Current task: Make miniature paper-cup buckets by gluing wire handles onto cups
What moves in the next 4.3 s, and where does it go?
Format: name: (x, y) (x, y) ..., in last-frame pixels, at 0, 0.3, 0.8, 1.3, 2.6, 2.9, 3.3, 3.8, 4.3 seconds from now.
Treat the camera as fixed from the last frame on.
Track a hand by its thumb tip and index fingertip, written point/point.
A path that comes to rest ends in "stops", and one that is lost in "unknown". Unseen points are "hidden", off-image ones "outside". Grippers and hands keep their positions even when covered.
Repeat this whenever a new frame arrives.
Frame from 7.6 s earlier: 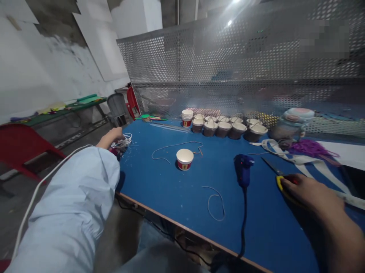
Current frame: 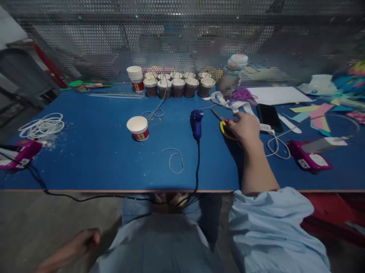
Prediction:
red and white paper cup: (138, 128) (138, 128) (143, 129) (139, 129) (145, 120) (126, 111) (126, 111) (150, 118) (155, 125)
blue hot glue gun: (196, 123) (196, 123) (196, 123) (196, 123) (198, 119) (197, 116) (196, 109) (193, 113) (181, 134)
right hand: (231, 121)/(232, 117) (206, 117)/(203, 113) (176, 139)/(174, 141) (172, 144)/(170, 146) (189, 123)/(194, 125) (189, 120)/(191, 120) (188, 117)/(188, 117) (183, 121)/(184, 127) (176, 141)/(178, 144)

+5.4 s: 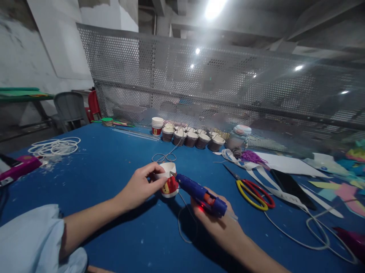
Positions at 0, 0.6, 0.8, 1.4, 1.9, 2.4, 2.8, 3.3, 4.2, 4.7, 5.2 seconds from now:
red and white paper cup: (168, 180) (168, 180) (168, 181) (169, 180) (169, 180) (169, 179) (168, 179) (168, 179) (169, 182) (165, 176) (155, 164)
blue hot glue gun: (201, 196) (201, 199) (203, 195) (202, 196) (202, 197) (201, 198) (200, 199) (202, 198) (201, 197) (209, 185) (210, 175)
left hand: (166, 177)/(164, 180) (166, 177)/(164, 180) (166, 177)/(164, 180) (166, 178)/(164, 182) (167, 178)/(163, 182) (165, 177)/(165, 180) (165, 177)/(165, 181) (166, 177)/(165, 179) (164, 179)/(165, 180) (161, 172)/(160, 174) (151, 161)/(150, 160)
right hand: (196, 203)/(196, 209) (194, 205)/(198, 213) (195, 201)/(200, 211) (194, 203)/(200, 212) (193, 204)/(200, 213) (194, 204)/(199, 213) (193, 205)/(198, 215) (194, 204)/(200, 214) (192, 206)/(197, 214) (199, 190)/(203, 202) (206, 177)/(209, 178)

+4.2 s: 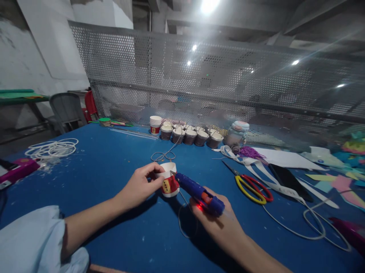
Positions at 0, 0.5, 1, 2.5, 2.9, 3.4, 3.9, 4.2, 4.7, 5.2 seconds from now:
red and white paper cup: (169, 180) (165, 174) (154, 162) (167, 181) (166, 180) (166, 178) (166, 177) (166, 177) (165, 176) (166, 182)
blue hot glue gun: (200, 193) (207, 181) (209, 172) (212, 179) stops
short thin wire piece: (188, 213) (188, 213) (188, 213) (180, 208) stops
left hand: (163, 177)/(164, 178) (160, 170)/(159, 172) (150, 159)/(149, 159) (163, 175)/(163, 177) (165, 177)/(163, 181) (165, 177)/(164, 181) (166, 176)/(164, 183) (165, 178)/(160, 186) (165, 178)/(159, 187) (161, 178)/(158, 185)
right hand: (192, 202)/(197, 210) (198, 187)/(202, 198) (206, 173)/(209, 175) (175, 177)/(172, 181) (173, 178)/(172, 183) (172, 180)/(169, 184) (171, 181)/(167, 185) (171, 181)/(170, 186) (173, 179)/(171, 184) (174, 178)/(173, 181)

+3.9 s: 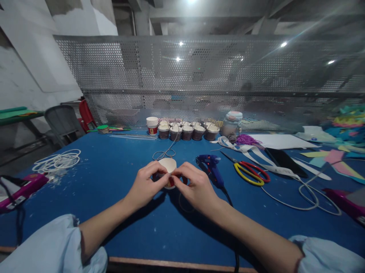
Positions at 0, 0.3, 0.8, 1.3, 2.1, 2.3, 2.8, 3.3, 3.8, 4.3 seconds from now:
red and white paper cup: (169, 173) (168, 172) (168, 172) (169, 177) (170, 176) (171, 178) (171, 181) (169, 181) (172, 180) (170, 178)
left hand: (168, 172)/(167, 179) (167, 174)/(164, 181) (168, 174)/(163, 182) (164, 174)/(162, 181) (166, 175)/(165, 181) (166, 174)/(165, 180) (165, 179)/(166, 182) (166, 177)/(166, 182) (165, 175)/(166, 179) (165, 173)/(165, 178)

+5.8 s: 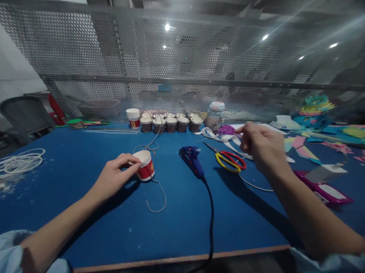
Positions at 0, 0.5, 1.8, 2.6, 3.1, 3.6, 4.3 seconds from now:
blue hot glue gun: (192, 160) (191, 154) (171, 171) (167, 173) (169, 171) stops
right hand: (244, 123)/(234, 134) (186, 160)/(190, 161) (165, 177)/(168, 181) (163, 181)/(166, 183) (164, 179)/(168, 182) stops

